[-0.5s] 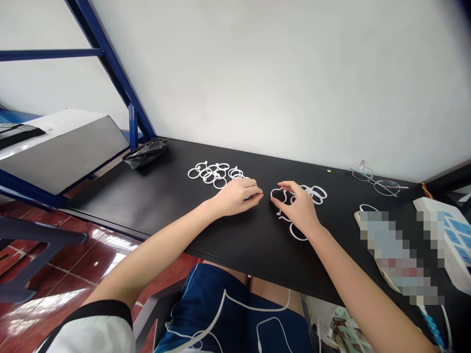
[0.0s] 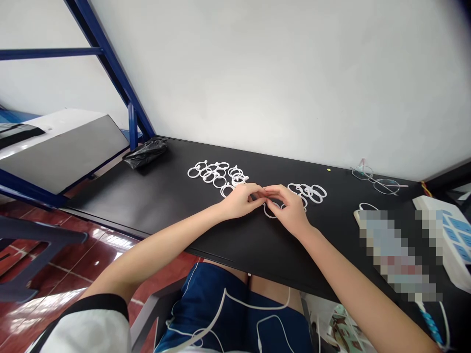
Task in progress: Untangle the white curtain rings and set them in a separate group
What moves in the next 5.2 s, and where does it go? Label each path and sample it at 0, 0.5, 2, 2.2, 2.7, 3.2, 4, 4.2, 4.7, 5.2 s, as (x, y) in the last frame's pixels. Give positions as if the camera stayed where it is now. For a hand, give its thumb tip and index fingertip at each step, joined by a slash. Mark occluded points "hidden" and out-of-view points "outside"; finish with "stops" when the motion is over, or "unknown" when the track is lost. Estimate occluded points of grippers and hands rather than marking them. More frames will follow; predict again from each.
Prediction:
white curtain ring: (272, 207) (272, 207) (261, 191) (259, 193) (258, 196) (258, 194) (258, 193) (258, 193) (258, 193) (249, 179)
left hand: (265, 199)/(269, 197) (255, 194)/(263, 196) (266, 202)/(266, 189) (263, 206)/(265, 192) (260, 210)/(266, 193) (260, 209)/(265, 194) (260, 207)/(266, 192) (261, 206)/(266, 192) (262, 205)/(266, 192) (254, 183)/(254, 179)
right hand: (267, 198)/(265, 192) (262, 210)/(262, 201) (273, 194)/(274, 191) (272, 198)/(271, 196) (272, 203)/(272, 200) (273, 202)/(271, 201) (273, 200)/(271, 201) (272, 200)/(271, 200) (272, 200)/(272, 197) (277, 193)/(278, 193)

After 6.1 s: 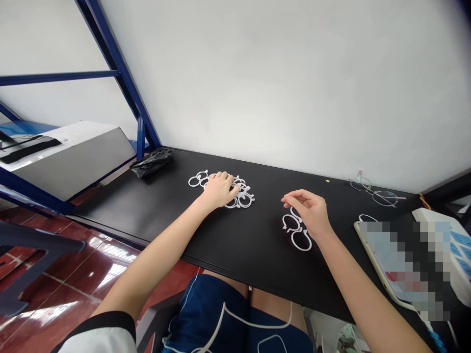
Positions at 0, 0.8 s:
white curtain ring: (291, 223) (279, 211)
left hand: (235, 185)/(232, 186) (246, 189)/(250, 194)
right hand: (283, 196)/(285, 199) (272, 205)/(276, 214)

